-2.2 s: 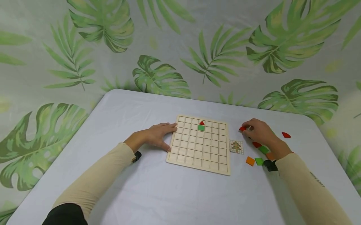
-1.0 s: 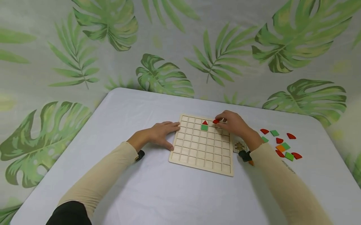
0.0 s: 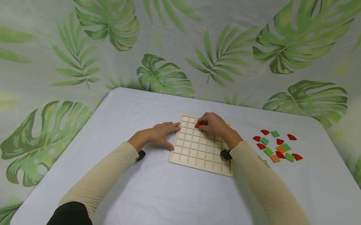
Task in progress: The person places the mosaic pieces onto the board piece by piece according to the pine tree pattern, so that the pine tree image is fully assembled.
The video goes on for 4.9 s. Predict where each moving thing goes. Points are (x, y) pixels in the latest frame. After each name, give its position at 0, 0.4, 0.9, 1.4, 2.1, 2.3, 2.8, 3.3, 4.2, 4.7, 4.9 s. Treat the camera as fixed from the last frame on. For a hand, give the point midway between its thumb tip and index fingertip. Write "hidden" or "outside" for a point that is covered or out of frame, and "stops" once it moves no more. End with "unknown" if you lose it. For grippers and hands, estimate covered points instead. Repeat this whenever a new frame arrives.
right hand: (200, 126) (199, 127) (200, 126) (200, 127) (221, 121) (233, 122) (264, 135) (261, 138) (256, 139) (252, 137) (252, 138)

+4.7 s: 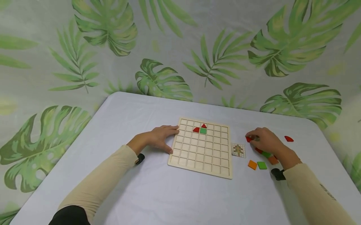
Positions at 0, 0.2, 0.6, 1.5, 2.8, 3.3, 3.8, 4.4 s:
red quarter-circle tile: (249, 139) (249, 139) (252, 138) (239, 133) (211, 131) stops
right hand: (249, 139) (250, 140) (252, 139) (240, 133) (212, 131) stops

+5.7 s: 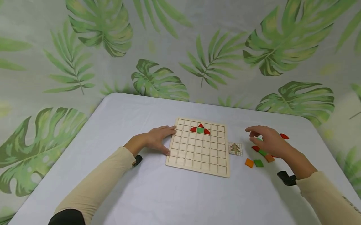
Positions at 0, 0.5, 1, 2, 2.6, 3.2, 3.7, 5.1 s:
orange square tile: (270, 158) (270, 158) (270, 158) (269, 159) (266, 160) (269, 155) (266, 151) (228, 134)
right hand: (249, 135) (266, 143) (267, 147) (269, 160) (267, 161) (270, 156) (266, 151) (229, 135)

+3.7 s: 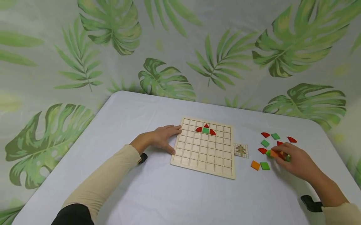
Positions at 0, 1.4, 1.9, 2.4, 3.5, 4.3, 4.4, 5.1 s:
orange square tile: (274, 154) (234, 136) (216, 135) (208, 136) stops
right hand: (274, 154) (235, 136) (217, 135) (209, 136) (208, 137) (209, 137) (212, 136) (258, 136)

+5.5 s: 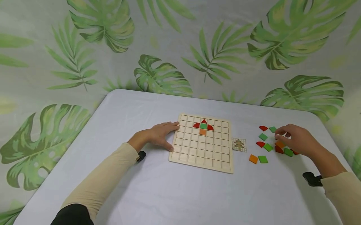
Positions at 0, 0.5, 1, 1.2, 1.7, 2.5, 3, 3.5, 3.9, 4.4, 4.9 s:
green square tile: (263, 137) (263, 137) (263, 136) (262, 136) (263, 136) (263, 130) (248, 126) (228, 123) (209, 126) (197, 129) (196, 130)
right hand: (275, 136) (270, 137) (263, 137) (263, 137) (263, 137) (264, 131) (249, 126) (229, 124) (211, 126) (197, 130) (197, 131)

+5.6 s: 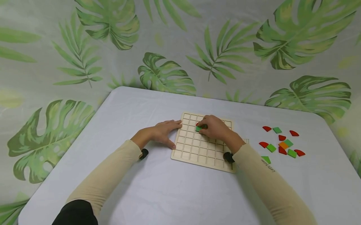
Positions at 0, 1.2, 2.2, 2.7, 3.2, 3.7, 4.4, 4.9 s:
right hand: (200, 129) (216, 126) (290, 129) (282, 130) (279, 131) (279, 133) (280, 133) (282, 131)

